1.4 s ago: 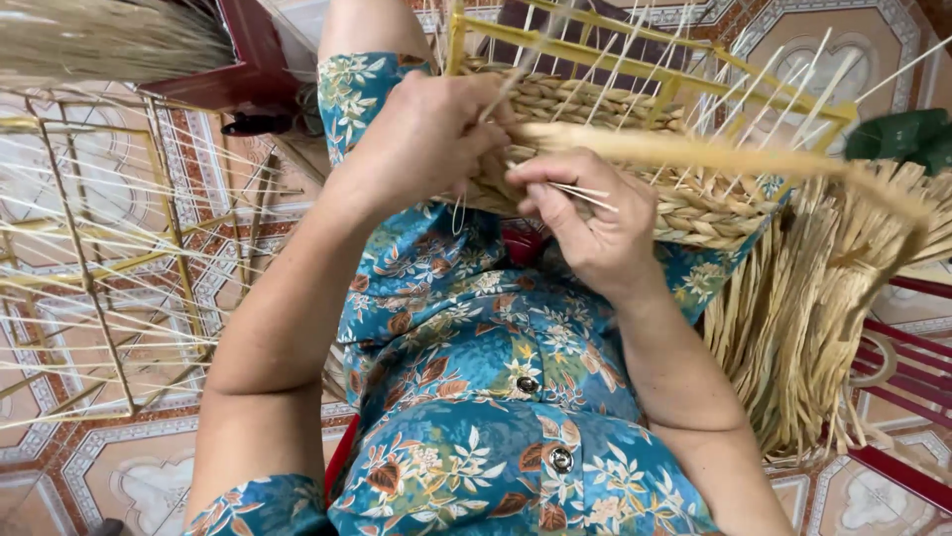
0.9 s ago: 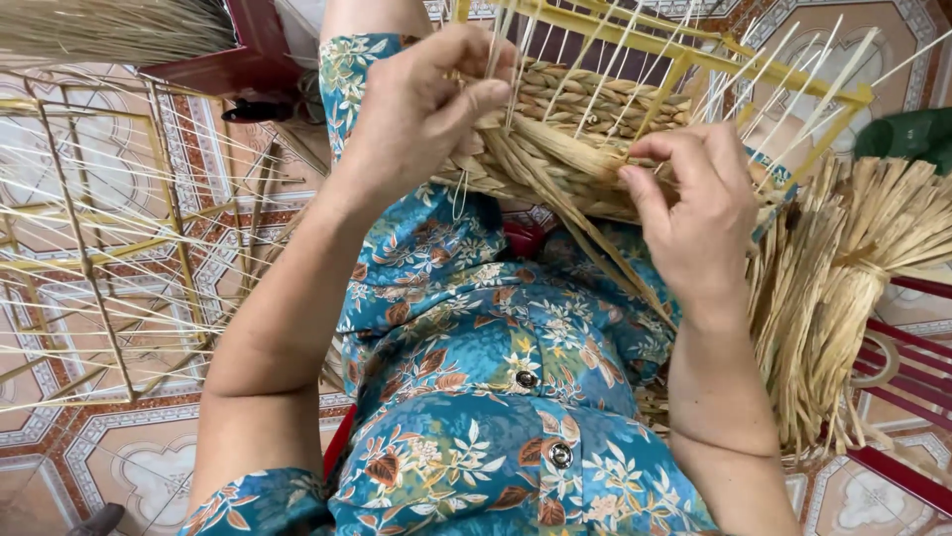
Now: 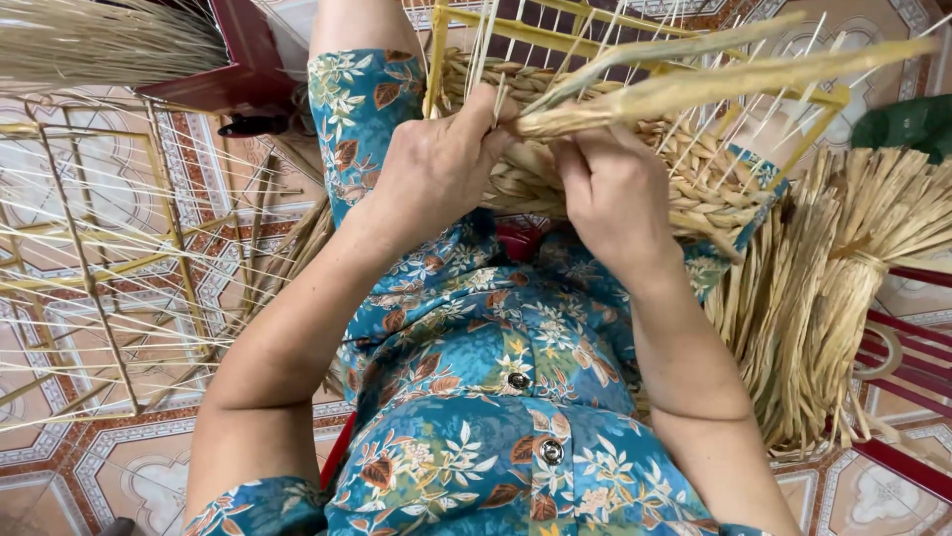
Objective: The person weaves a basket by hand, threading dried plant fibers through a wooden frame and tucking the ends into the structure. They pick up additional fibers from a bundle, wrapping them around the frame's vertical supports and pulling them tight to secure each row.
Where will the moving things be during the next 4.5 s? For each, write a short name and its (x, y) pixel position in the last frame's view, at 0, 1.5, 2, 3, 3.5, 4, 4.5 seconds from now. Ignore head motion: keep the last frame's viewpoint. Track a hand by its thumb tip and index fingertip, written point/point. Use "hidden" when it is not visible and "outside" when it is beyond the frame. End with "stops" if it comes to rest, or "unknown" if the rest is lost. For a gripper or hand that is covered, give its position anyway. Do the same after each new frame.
dried plant fiber strand: (714, 86) (602, 157) (607, 120) (699, 147) (617, 168) (621, 174) (641, 187)
left hand: (504, 127)/(496, 110) (498, 90)/(504, 58) (574, 147)/(554, 138) (541, 140)/(544, 123) (556, 137)/(558, 129) (543, 84)/(542, 91) (570, 169)/(593, 99)
right hand: (557, 141)/(547, 114) (632, 230)/(665, 185) (638, 118)/(631, 122) (598, 122)/(599, 96) (653, 174)/(661, 137) (640, 210)/(668, 192) (682, 201)/(681, 191)

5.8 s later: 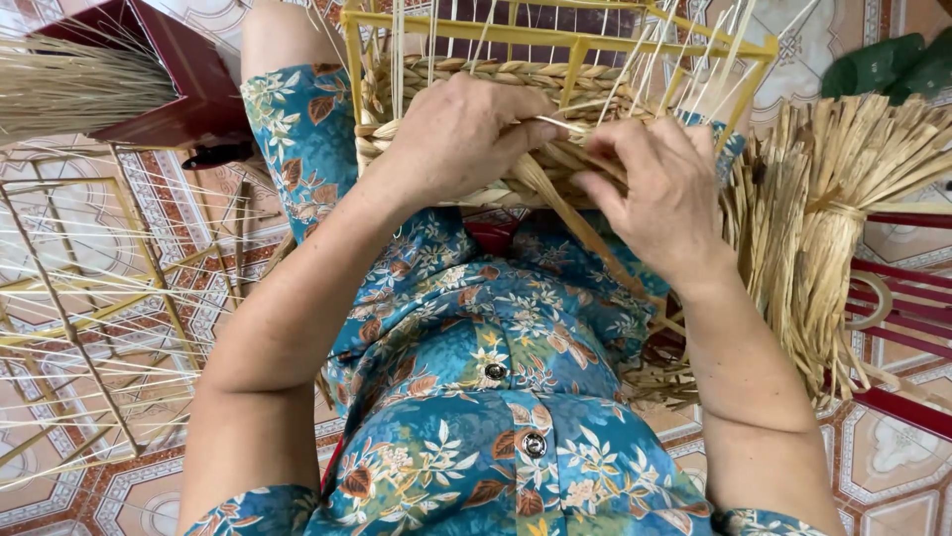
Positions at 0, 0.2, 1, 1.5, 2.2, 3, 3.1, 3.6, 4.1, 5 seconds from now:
woven basket with yellow frame: (543, 104) (546, 103) (542, 106) (541, 102) (546, 105) (540, 109) (533, 108) (526, 102) (498, 125) (523, 94)
dried plant fiber strand: (580, 156) (576, 155) (673, 95) (661, 125) (489, 182) (621, 128) (630, 132) (755, 180) (743, 186) (599, 152)
left hand: (550, 136)/(542, 122) (534, 115)/(532, 114) (550, 178)/(534, 172) (546, 121)/(535, 125) (544, 138)/(539, 126) (366, 120)/(354, 71) (359, 120)/(346, 69) (342, 109)/(326, 66) (336, 113)/(316, 76) (546, 150)/(567, 127)
right hand: (578, 181)/(607, 147) (598, 167)/(612, 154) (569, 153)/(590, 131) (592, 118)/(594, 77) (601, 147)/(592, 124) (721, 178)/(711, 169) (708, 195)/(696, 184) (761, 189)/(753, 179) (714, 174)/(696, 154) (618, 165)/(625, 148)

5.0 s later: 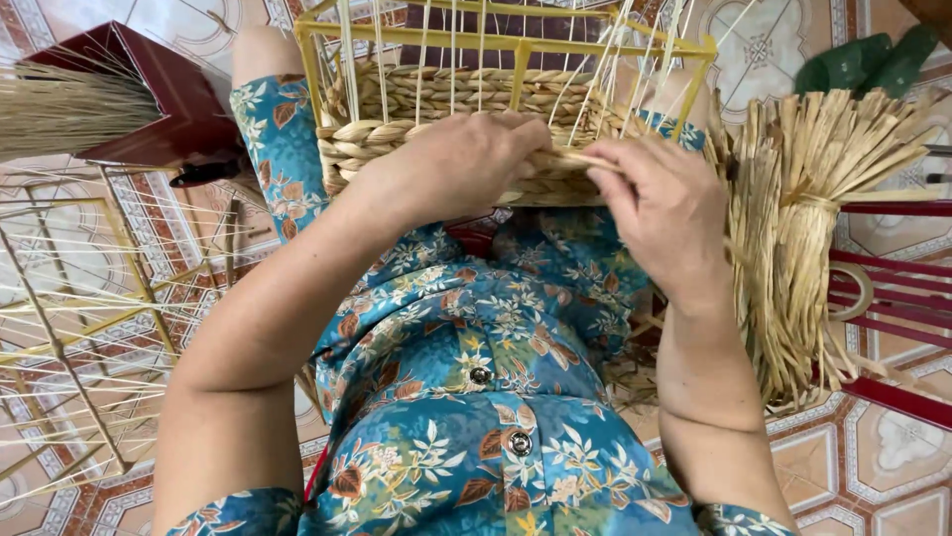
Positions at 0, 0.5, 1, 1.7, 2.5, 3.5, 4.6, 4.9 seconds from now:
woven basket with yellow frame: (498, 107) (494, 117) (489, 117) (489, 118) (484, 120) (494, 120) (486, 123) (486, 126)
dried plant fiber strand: (573, 158) (679, 184) (639, 150) (589, 167) (680, 129) (624, 175) (747, 202) (683, 272)
left hand: (523, 158)/(542, 136) (514, 169)/(516, 151) (538, 151)/(535, 134) (540, 132)/(547, 139) (539, 155)/(545, 138) (530, 125)/(538, 120) (567, 167)/(573, 148) (585, 152)/(582, 150)
right hand: (591, 169)/(596, 152) (550, 135)/(551, 123) (602, 198)/(596, 187) (589, 208)/(608, 188) (622, 123)/(617, 124) (676, 185)/(692, 170) (614, 131)/(622, 122) (675, 203)/(670, 173)

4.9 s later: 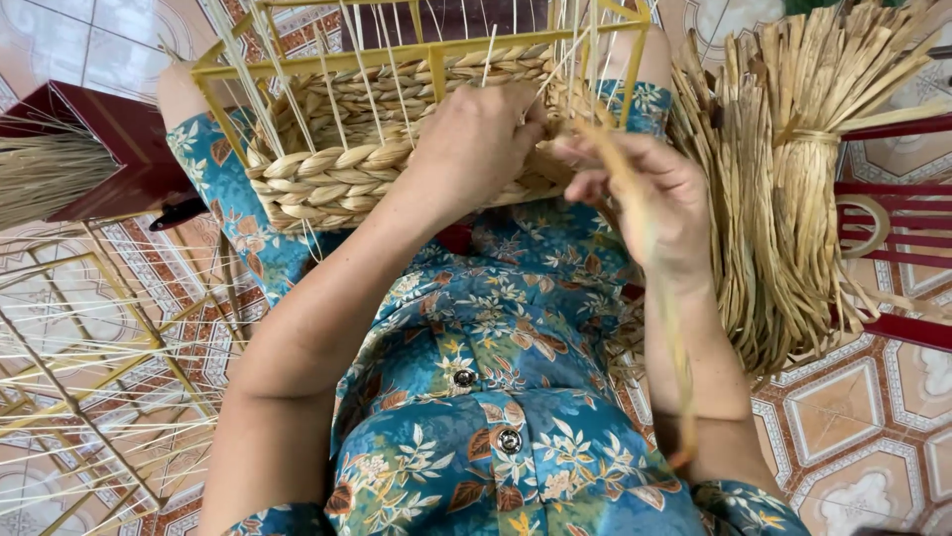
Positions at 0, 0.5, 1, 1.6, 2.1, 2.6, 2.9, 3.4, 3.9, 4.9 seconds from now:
dried plant fiber strand: (647, 238) (596, 148) (577, 177) (645, 83) (685, 139) (615, 140) (594, 181) (660, 154) (709, 149) (636, 137)
left hand: (534, 124)/(531, 122) (561, 133)/(560, 123) (539, 151)/(551, 81) (561, 150)/(558, 137) (565, 128)/(558, 135) (575, 116)/(567, 113) (551, 141)/(547, 98) (591, 140)/(587, 127) (591, 146)/(589, 132) (603, 125)/(614, 120)
right hand: (628, 166)/(617, 134) (616, 160)/(630, 145) (591, 219)/(611, 192) (579, 127)/(576, 102) (644, 169)/(635, 138) (645, 151)/(651, 145) (621, 221)/(632, 207) (672, 150)/(659, 144) (621, 144)/(620, 119) (656, 145)/(658, 130)

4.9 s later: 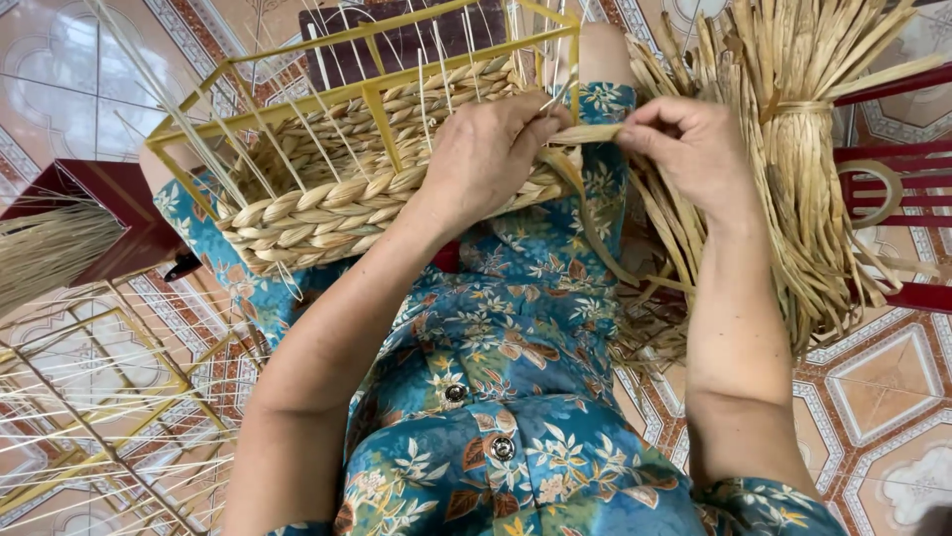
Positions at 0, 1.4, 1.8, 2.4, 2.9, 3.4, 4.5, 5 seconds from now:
woven basket with yellow frame: (379, 152) (381, 158) (378, 154) (379, 159) (384, 136) (404, 103) (379, 163) (354, 175)
dried plant fiber strand: (595, 134) (594, 48) (621, 55) (590, 167) (610, 157) (662, 131) (508, 250) (357, 228)
left hand: (549, 132)/(560, 124) (554, 145)/(536, 120) (547, 128)/(542, 119) (536, 147)/(559, 107) (591, 116)/(582, 92) (468, 114)/(466, 94) (308, 242)/(301, 221) (313, 226)/(309, 209)
right hand: (615, 139)/(615, 124) (579, 94)/(577, 71) (616, 80)/(610, 67) (624, 169)/(614, 154) (586, 95)/(586, 84) (657, 111)/(647, 57) (330, 212)/(311, 184) (370, 261)/(341, 220)

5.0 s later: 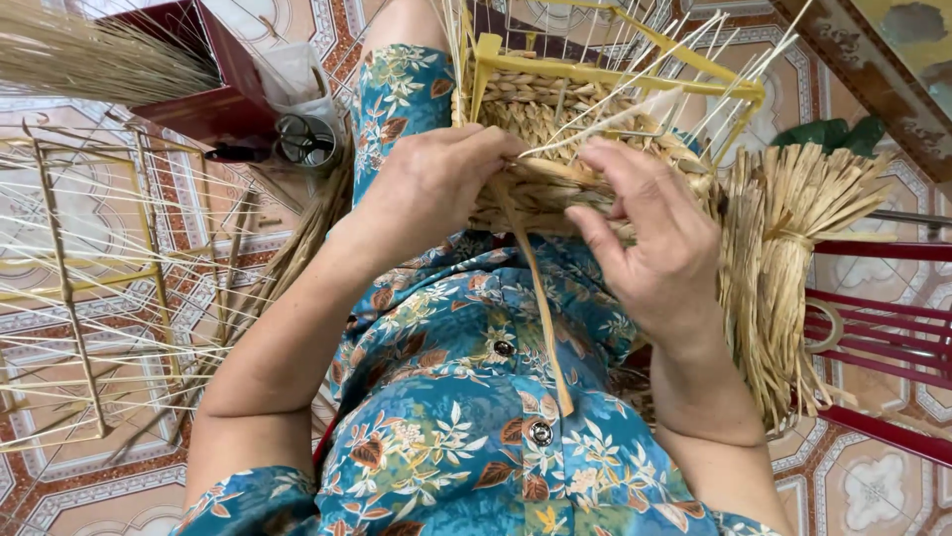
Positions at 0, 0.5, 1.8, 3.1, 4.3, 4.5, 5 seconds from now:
dried plant fiber strand: (580, 179) (537, 300) (590, 183) (703, 216) (609, 231) (644, 194) (614, 300)
left hand: (497, 165)/(506, 148) (497, 139)/(502, 135) (517, 151)/(513, 141) (551, 182)/(560, 168) (553, 195)/(532, 174) (570, 232)/(558, 188) (574, 204)/(575, 183)
right hand: (562, 212)/(580, 165) (550, 257)/(536, 237) (621, 201)/(637, 189) (613, 214)/(632, 177) (636, 258)/(639, 243) (631, 224)/(641, 216) (625, 189)/(617, 172)

